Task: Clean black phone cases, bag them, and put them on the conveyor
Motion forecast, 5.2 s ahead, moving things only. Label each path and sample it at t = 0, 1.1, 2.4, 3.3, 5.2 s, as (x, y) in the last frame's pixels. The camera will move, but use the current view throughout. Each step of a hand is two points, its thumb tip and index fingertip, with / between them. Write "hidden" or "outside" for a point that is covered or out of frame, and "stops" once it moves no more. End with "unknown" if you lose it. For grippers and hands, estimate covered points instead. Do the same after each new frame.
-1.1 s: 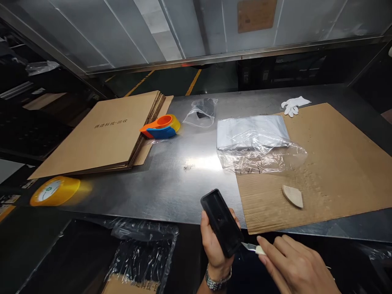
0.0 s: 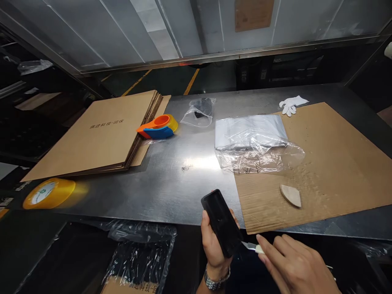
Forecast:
small trimming knife: (259, 249) (261, 248) (260, 273) (263, 247) (269, 211)
right hand: (267, 254)/(258, 237) (270, 254)/(260, 237) (256, 258)/(259, 289) (254, 244)/(257, 258) (258, 210)/(272, 224)

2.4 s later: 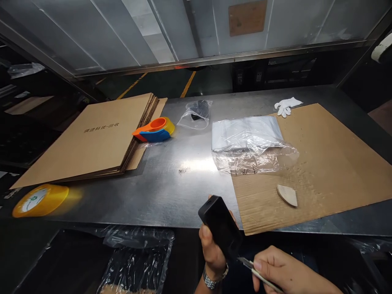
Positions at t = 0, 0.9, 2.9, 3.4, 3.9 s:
black phone case: hidden (223, 221) hidden hidden (249, 242)
small trimming knife: (257, 274) (260, 247) (265, 211) (263, 234) (262, 207)
right hand: (253, 258)/(257, 290) (251, 245)/(255, 258) (254, 211)/(268, 224) (251, 247)/(258, 248) (251, 209)/(262, 220)

